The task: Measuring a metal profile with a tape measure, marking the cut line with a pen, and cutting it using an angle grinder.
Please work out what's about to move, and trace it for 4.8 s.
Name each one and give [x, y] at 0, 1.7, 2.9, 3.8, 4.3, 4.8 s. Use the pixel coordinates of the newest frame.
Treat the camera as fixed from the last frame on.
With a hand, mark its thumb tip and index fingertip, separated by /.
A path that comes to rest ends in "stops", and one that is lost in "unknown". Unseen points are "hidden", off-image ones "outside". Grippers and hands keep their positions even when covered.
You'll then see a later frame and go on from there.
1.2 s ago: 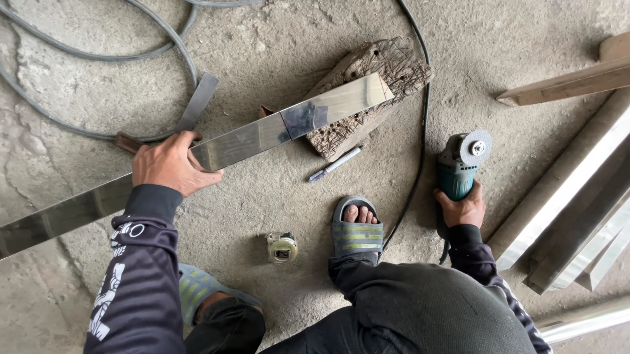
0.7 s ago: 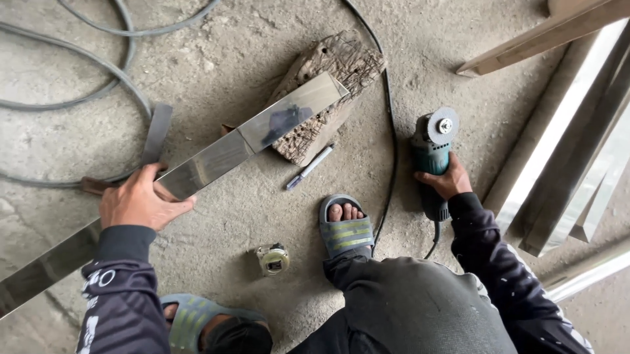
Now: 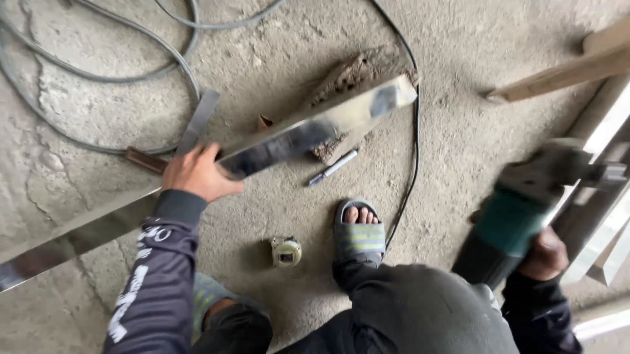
teal angle grinder: [512, 218] [456, 163] [461, 177] stops
steel try square: [192, 135] [192, 135] [337, 87] [322, 102] [310, 108] [314, 117]
white marker pen: [336, 166] [336, 166] [387, 166] [406, 154] [383, 166] [412, 199]
small blue pen cap: [315, 180] [315, 180] [381, 158] [402, 150] [379, 164] [378, 161]
left hand: [246, 185]/[221, 153] [160, 165]/[175, 142] [334, 142]/[347, 127] [308, 136]/[329, 129] [316, 152]/[321, 146] [325, 168]/[320, 130]
right hand: [543, 240]/[504, 204] [416, 178]/[437, 158] [382, 177]/[380, 168] [405, 159]/[399, 156] [382, 171]/[381, 168] [399, 182]/[399, 171]

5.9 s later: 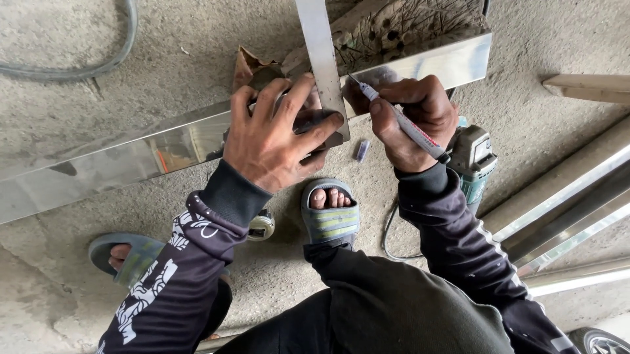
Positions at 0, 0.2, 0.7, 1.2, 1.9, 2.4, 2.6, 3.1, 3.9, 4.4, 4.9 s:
long shiny metal profile: [212, 136] [212, 136] [212, 136] [212, 136] [212, 136] [212, 136] [212, 136] [212, 136] [212, 136] [237, 133] [268, 135]
teal angle grinder: [474, 177] [474, 177] [474, 177] [474, 177] [474, 177] [474, 177] [474, 177] [474, 177] [474, 177] [469, 201] [480, 240]
steel try square: [326, 77] [326, 78] [328, 79] [328, 80] [328, 82] [147, 21] [181, 47] stops
white marker pen: [404, 122] [403, 123] [396, 125] [391, 128] [386, 178] [372, 164] [401, 189] [437, 244] [349, 141] stops
small blue pen cap: [362, 150] [362, 150] [362, 150] [362, 150] [369, 159] [374, 166] [376, 168] [351, 159] [320, 144] stops
left hand: [324, 156]/[329, 112] [325, 153]/[330, 113] [326, 152]/[328, 115] [326, 148]/[329, 115] [326, 151]/[329, 112] [94, 74]/[76, 37] [195, 107]/[170, 82] [351, 165]/[356, 155] [287, 169]/[271, 123] [233, 180]/[189, 156] [258, 174]/[222, 150]
right hand: [378, 103]/[391, 101] [376, 105]/[390, 104] [369, 106]/[381, 105] [363, 111]/[375, 107] [359, 169]/[374, 162] [367, 162]/[378, 150] [378, 184]/[408, 183] [441, 260]/[416, 241] [380, 227]/[397, 189] [460, 203]/[477, 187] [519, 244]/[464, 214]

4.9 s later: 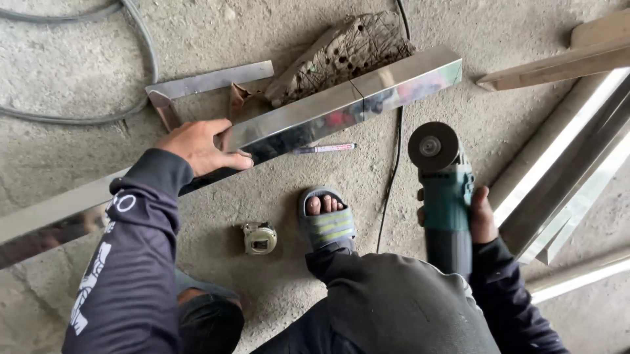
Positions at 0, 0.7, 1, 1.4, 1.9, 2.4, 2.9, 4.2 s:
long shiny metal profile: [256, 138] [243, 130] [241, 131] [243, 130] [239, 132] [241, 133] [252, 138] [249, 139]
teal angle grinder: [446, 199] [418, 167] [417, 164] [416, 163] [415, 155] [420, 169] [414, 174] [414, 163]
left hand: [250, 165]/[221, 153] [258, 149]/[211, 128] [257, 147]/[210, 126] [257, 150]/[210, 127] [258, 150]/[212, 131] [255, 164]/[218, 126] [251, 167]/[218, 142] [253, 168]/[217, 142]
right hand: [474, 191]/[429, 182] [396, 172]/[410, 155] [395, 170]/[409, 152] [393, 169]/[408, 152] [393, 161]/[409, 146] [398, 176]/[411, 156] [392, 179]/[405, 161] [395, 169]/[409, 152]

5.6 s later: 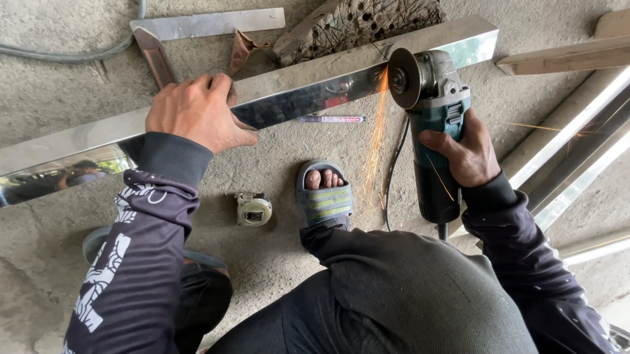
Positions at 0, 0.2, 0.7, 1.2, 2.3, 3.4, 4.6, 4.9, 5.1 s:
teal angle grinder: [435, 131] [434, 136] [435, 138] [437, 132] [439, 135] [433, 144] [433, 139] [434, 131] [433, 137]
left hand: [259, 135]/[220, 103] [259, 133]/[220, 100] [255, 130]/[221, 98] [256, 130]/[222, 100] [259, 135]/[222, 100] [258, 132]/[222, 101] [264, 135]/[221, 85] stops
right hand: [412, 133]/[428, 117] [409, 141]/[425, 123] [413, 142]/[425, 127] [412, 135]/[428, 119] [414, 137]/[429, 123] [412, 147]/[427, 134] [422, 142]/[428, 124] [424, 137]/[430, 117] [423, 143]/[427, 123]

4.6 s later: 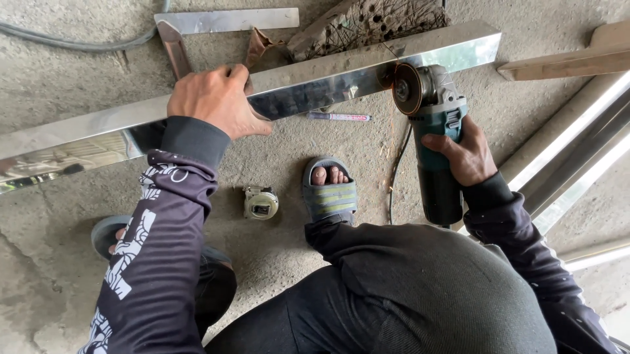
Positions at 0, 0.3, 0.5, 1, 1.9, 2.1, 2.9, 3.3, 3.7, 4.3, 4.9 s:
teal angle grinder: [438, 137] [439, 129] [438, 135] [441, 131] [441, 146] [441, 144] [443, 129] [445, 122] [446, 114] [446, 107] [447, 97]
left hand: [275, 129]/[236, 79] [276, 130]/[236, 82] [275, 127]/[236, 80] [275, 128]/[238, 92] [266, 114]/[237, 85] [266, 115]/[237, 86] [268, 114]/[241, 87] [265, 112]/[242, 86] [264, 112]/[243, 85] [268, 113]/[244, 85] [272, 115]/[244, 86]
right hand: [428, 138]/[433, 123] [430, 134]/[435, 116] [428, 140]/[432, 121] [417, 131]/[432, 116] [422, 147]/[435, 129] [420, 146]/[434, 128] [421, 131]/[436, 119] [422, 125]/[437, 114] [423, 117]/[438, 105] [424, 111]/[440, 104] [424, 100]/[439, 92]

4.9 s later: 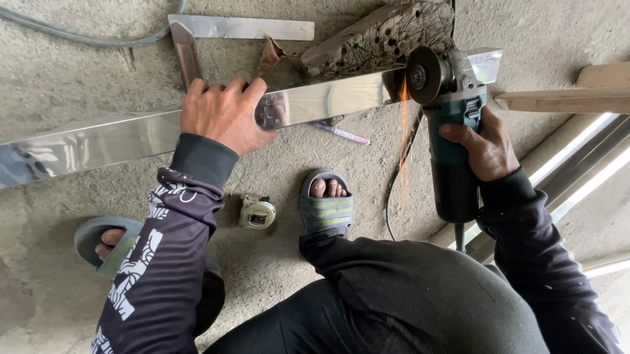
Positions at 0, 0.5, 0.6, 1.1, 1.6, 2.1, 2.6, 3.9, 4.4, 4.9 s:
teal angle grinder: [454, 127] [453, 129] [450, 142] [448, 157] [451, 132] [451, 142] [447, 149] [453, 133] [453, 129] [453, 126]
left hand: [280, 128]/[254, 97] [277, 130]/[256, 85] [278, 126]/[254, 96] [273, 127]/[254, 96] [276, 125]/[255, 95] [274, 126]/[255, 94] [276, 127]/[254, 89] [276, 129]/[258, 82] stops
right hand: [432, 127]/[446, 120] [445, 132]/[447, 121] [429, 143]/[444, 135] [424, 156]/[438, 147] [429, 131]/[442, 124] [427, 141]/[441, 134] [427, 151]/[442, 144] [443, 135]/[443, 122] [444, 132]/[446, 116] [444, 128]/[445, 111]

